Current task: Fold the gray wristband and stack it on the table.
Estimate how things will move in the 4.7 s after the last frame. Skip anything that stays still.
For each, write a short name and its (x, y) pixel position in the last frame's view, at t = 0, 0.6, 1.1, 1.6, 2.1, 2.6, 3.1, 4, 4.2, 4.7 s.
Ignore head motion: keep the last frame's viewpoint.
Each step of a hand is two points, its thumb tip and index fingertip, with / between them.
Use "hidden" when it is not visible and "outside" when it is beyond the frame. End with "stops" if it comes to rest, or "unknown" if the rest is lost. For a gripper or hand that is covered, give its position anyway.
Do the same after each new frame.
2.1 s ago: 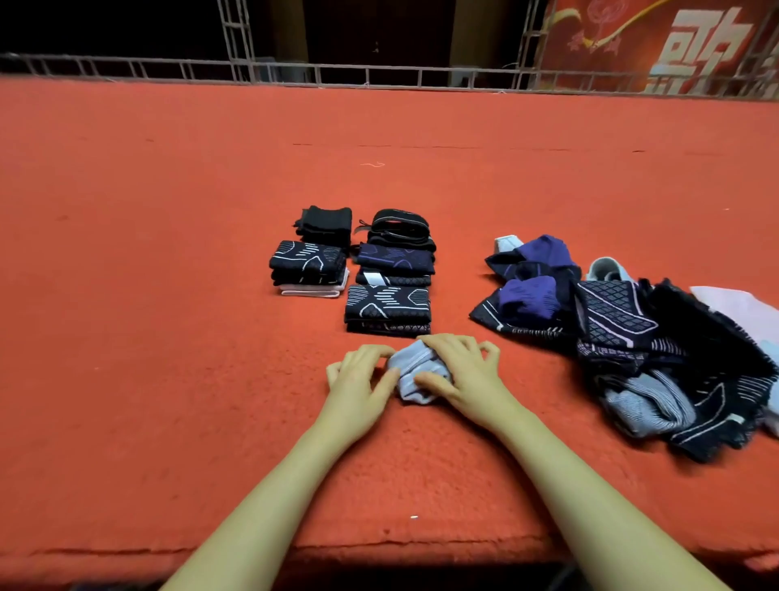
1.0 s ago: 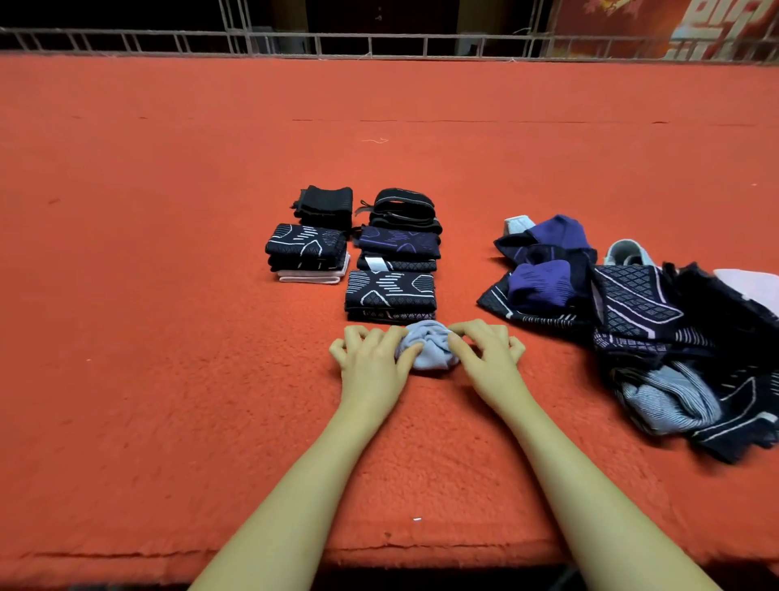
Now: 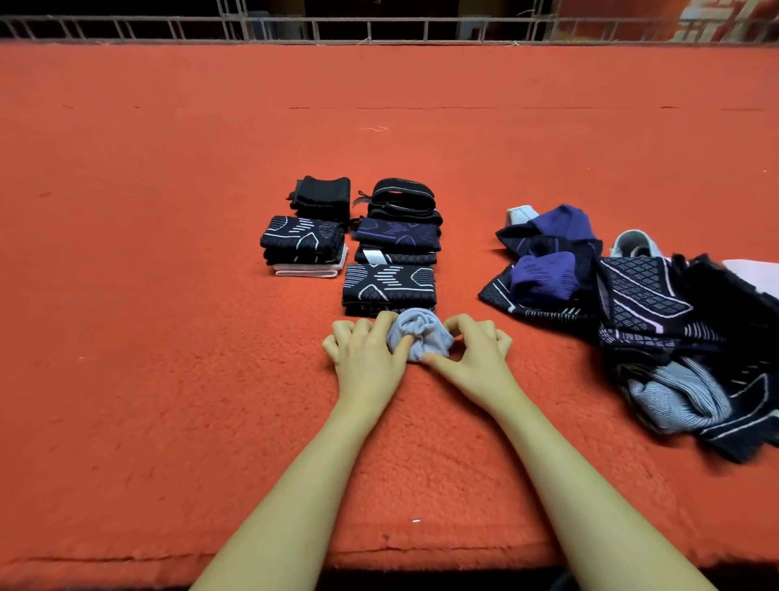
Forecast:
light gray patterned wristband: (420, 334) (423, 335) (422, 335) (419, 335) (414, 339) (388, 331) (381, 330) (420, 351) (417, 358) (424, 356)
left hand: (412, 335)/(395, 328) (407, 353)/(397, 328) (417, 333)/(404, 316) (401, 332)/(398, 338) (397, 337)/(388, 335) (363, 320)/(360, 329) (352, 319)/(350, 327) (395, 349)/(397, 339) (413, 359)/(410, 323) (400, 367)/(415, 352)
right hand: (421, 349)/(440, 336) (429, 331)/(444, 342) (434, 340)/(448, 349) (426, 339)/(425, 311) (422, 342)/(435, 337) (414, 356)/(418, 341) (416, 338)/(422, 346) (429, 317)/(431, 334) (427, 333)/(426, 338) (416, 324)/(425, 291)

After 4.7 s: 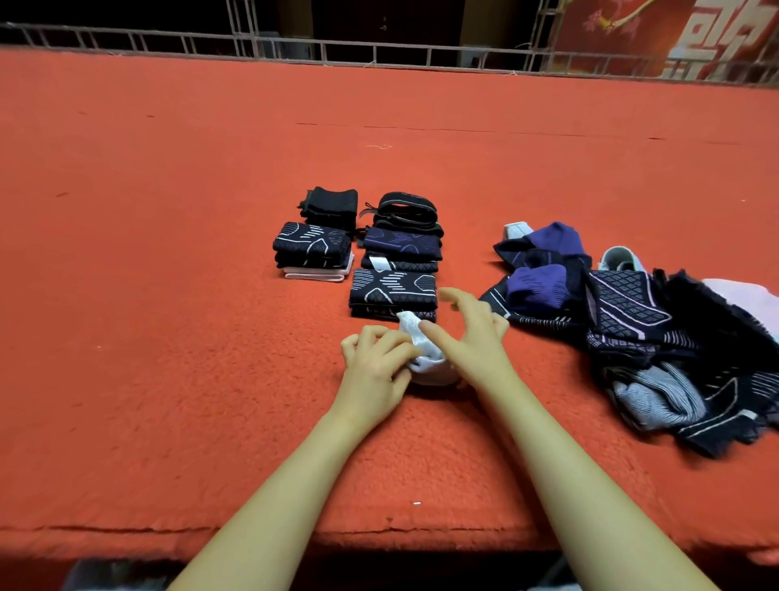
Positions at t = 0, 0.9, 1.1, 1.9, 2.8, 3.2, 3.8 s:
light gray patterned wristband: (427, 353) (422, 347) (415, 344) (413, 344) (399, 341) stops
left hand: (404, 363)/(420, 349) (376, 325)/(378, 337) (365, 323)/(366, 334) (431, 370)/(407, 351) (389, 341)/(372, 342) (362, 325)/(356, 333) (357, 326)/(359, 313)
right hand: (421, 323)/(430, 294) (465, 322)/(469, 330) (461, 327)/(468, 334) (431, 344)/(426, 347) (398, 364)/(413, 347) (428, 334)/(435, 342) (420, 354)/(429, 363)

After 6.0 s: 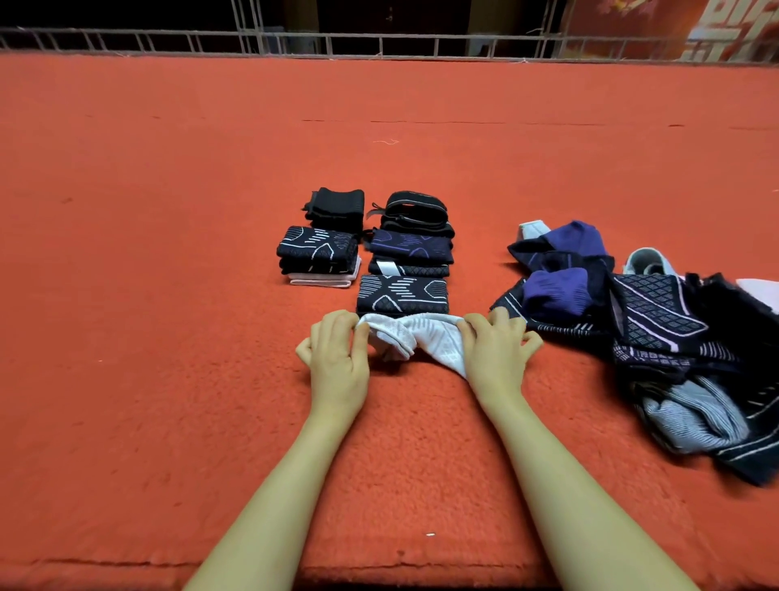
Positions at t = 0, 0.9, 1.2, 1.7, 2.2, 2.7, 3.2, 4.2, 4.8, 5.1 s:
light gray patterned wristband: (417, 336) (396, 336) (392, 335) (385, 343) (395, 367) (383, 368) (393, 352) (390, 372) (398, 357) (388, 354)
left hand: (360, 323)/(363, 326) (375, 313)/(377, 318) (368, 300)/(368, 310) (355, 317)/(350, 328) (392, 372)/(376, 354) (349, 358)/(329, 354) (329, 341)/(318, 357) (320, 348)/(301, 357) (322, 331)/(309, 347) (348, 338)/(327, 317)
right hand: (459, 324)/(465, 326) (416, 329)/(430, 324) (393, 348)/(404, 310) (411, 347)/(409, 335) (399, 377)/(398, 349) (388, 392)/(389, 376) (428, 367)/(422, 369) (454, 346)/(471, 337) (484, 330)/(497, 327) (413, 341)/(415, 310)

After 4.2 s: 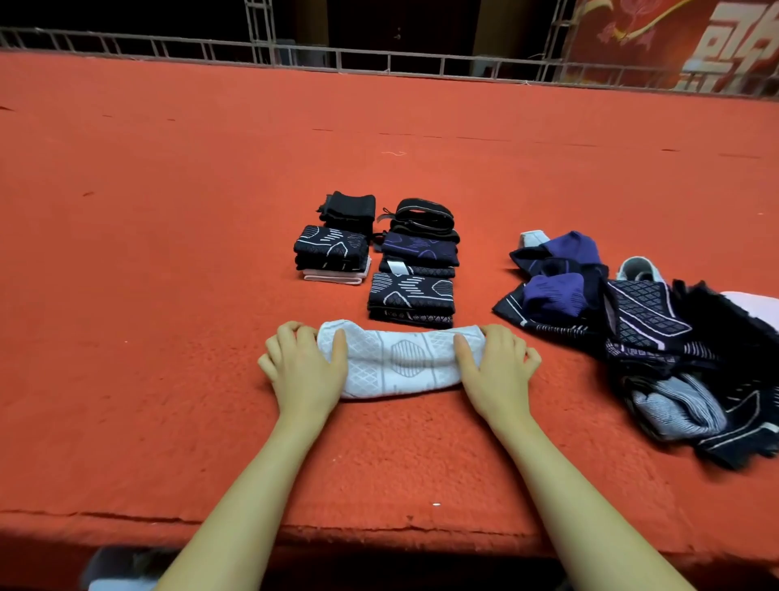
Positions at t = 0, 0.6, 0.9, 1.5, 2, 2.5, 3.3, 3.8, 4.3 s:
light gray patterned wristband: (400, 361) (409, 346) (399, 343) (398, 374) (402, 373) (407, 353) (406, 351) (395, 353) (389, 353)
left hand: (337, 335)/(317, 344) (340, 319)/(325, 334) (364, 325)/(344, 308) (369, 364)/(348, 385) (359, 349)/(352, 339) (397, 348)/(380, 313) (420, 368)/(420, 334) (371, 354)/(355, 316) (358, 370)/(342, 342)
right hand: (460, 338)/(476, 333) (488, 325)/(500, 323) (424, 331)/(425, 304) (422, 369)/(425, 383) (433, 348)/(424, 333) (460, 348)/(470, 342) (471, 341)/(477, 340) (419, 344)/(423, 343) (412, 357)/(402, 339)

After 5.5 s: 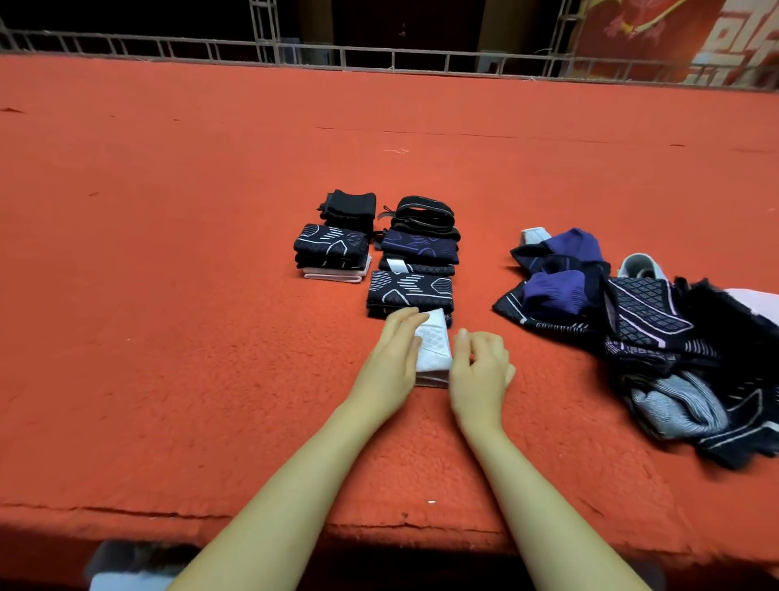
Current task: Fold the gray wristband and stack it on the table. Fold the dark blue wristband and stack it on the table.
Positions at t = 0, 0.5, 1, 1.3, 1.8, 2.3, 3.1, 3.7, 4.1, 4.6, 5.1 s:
light gray patterned wristband: (430, 347) (425, 347) (420, 343) (413, 343) (412, 300) (411, 263) (417, 278) stops
dark blue and purple wristband: (555, 291) (555, 291) (555, 291) (555, 291) (555, 291) (555, 291) (555, 291) (553, 287) (542, 300) (452, 350) (430, 356)
left hand: (416, 341)/(425, 318) (413, 353)/(434, 327) (401, 319)/(411, 302) (400, 331)/(404, 312) unknown
right hand: (459, 330)/(451, 345) (439, 355)/(456, 361) (428, 327)/(432, 326) (416, 332)/(421, 325) unknown

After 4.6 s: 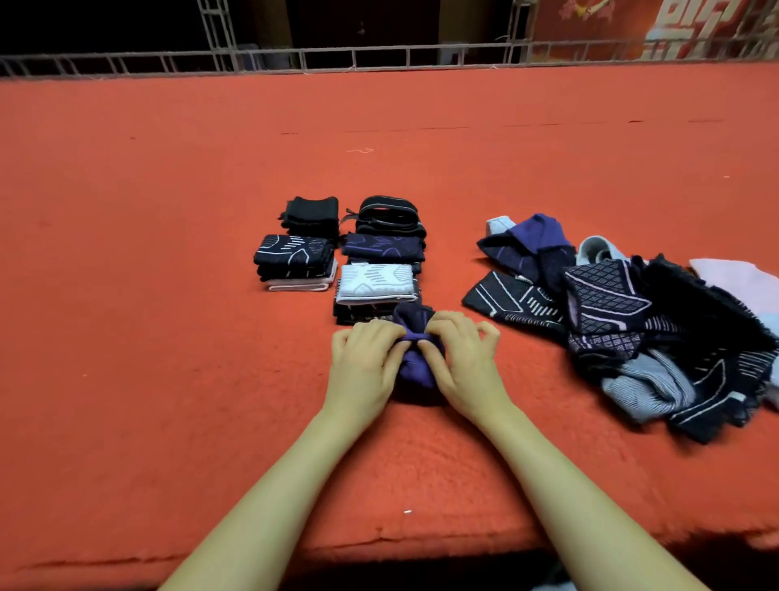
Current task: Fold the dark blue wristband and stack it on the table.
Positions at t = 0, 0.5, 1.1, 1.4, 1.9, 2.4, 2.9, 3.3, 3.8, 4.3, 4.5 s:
dark blue and purple wristband: (415, 353) (396, 361) (393, 359) (392, 354) (390, 350) (387, 348) (384, 347) (387, 346) (403, 353) (405, 349) (397, 349)
left hand: (405, 339)/(407, 337) (373, 351)/(371, 355) (362, 345)/(364, 356) (362, 347)/(365, 350) (377, 364)/(366, 324) (376, 354)/(364, 328) (372, 343)/(365, 350) (380, 364)/(389, 348) (398, 372)/(388, 359) (355, 340)/(355, 334) (329, 335)/(331, 325)
right hand: (423, 340)/(423, 328) (394, 359)/(416, 353) (398, 381)/(402, 343) (386, 353)/(419, 347) (389, 339)/(417, 341) (391, 357)/(405, 349) (393, 358)/(403, 352) (394, 323)/(405, 291) (411, 333)/(422, 343) (447, 324)/(452, 332) (447, 325)/(453, 334)

